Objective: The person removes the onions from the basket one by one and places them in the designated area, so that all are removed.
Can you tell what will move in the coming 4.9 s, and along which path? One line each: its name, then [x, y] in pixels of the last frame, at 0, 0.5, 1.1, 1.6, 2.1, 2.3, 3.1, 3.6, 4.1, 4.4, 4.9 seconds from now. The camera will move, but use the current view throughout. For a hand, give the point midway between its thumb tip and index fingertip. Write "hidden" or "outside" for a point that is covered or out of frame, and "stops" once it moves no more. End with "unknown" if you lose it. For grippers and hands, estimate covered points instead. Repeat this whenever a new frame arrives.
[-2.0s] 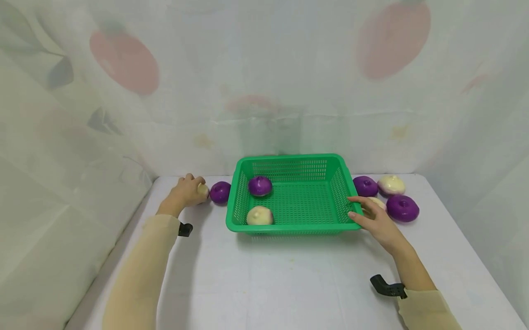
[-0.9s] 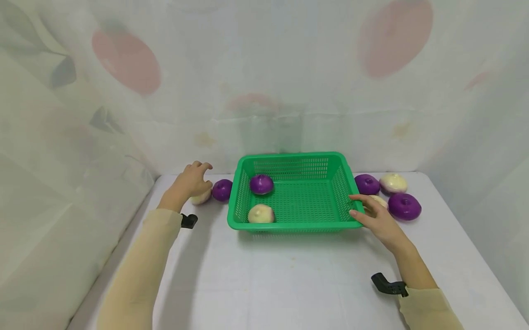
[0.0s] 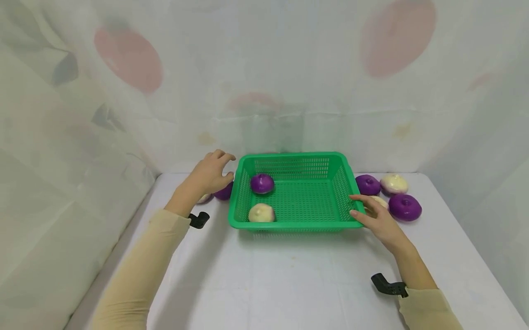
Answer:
white onion: [261, 214] [261, 214] [261, 214] [261, 214] [261, 214] [261, 214] [265, 214] [263, 204] [258, 193] [248, 189] [227, 182]
left hand: [227, 166] [248, 166] [259, 177] [259, 197] [260, 211] [261, 211] [268, 216] [264, 208] [258, 196] [248, 191] [226, 183]

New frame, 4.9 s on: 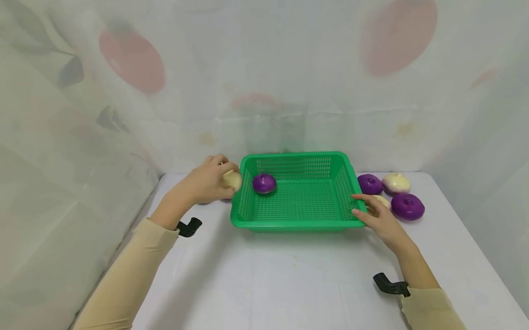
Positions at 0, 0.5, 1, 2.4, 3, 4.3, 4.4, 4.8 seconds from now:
white onion: [230, 182] [219, 187] [219, 199] [221, 210] stops
left hand: [228, 183] [216, 188] [219, 201] [222, 210] [218, 197] [249, 164] [252, 163] [258, 160]

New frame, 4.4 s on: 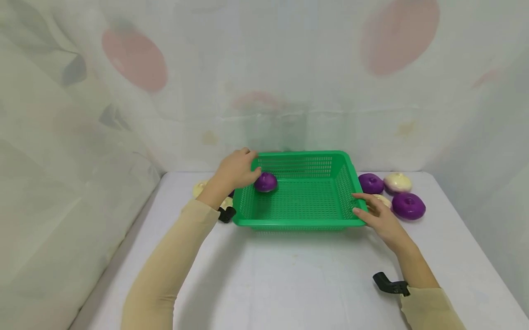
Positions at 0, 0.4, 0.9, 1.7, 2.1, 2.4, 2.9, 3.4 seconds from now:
purple onion: [265, 182] [265, 182] [265, 182] [266, 182] [267, 183] [268, 182] [271, 176] [272, 171]
left hand: [253, 162] [259, 159] [267, 158] [272, 172] [273, 179] [274, 179] [277, 177] [277, 175]

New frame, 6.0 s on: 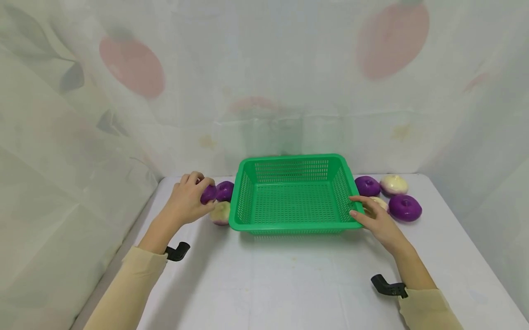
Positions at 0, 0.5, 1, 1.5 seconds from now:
purple onion: [205, 192] [198, 202] [196, 209] [197, 212]
left hand: [205, 195] [199, 203] [196, 209] [197, 212]

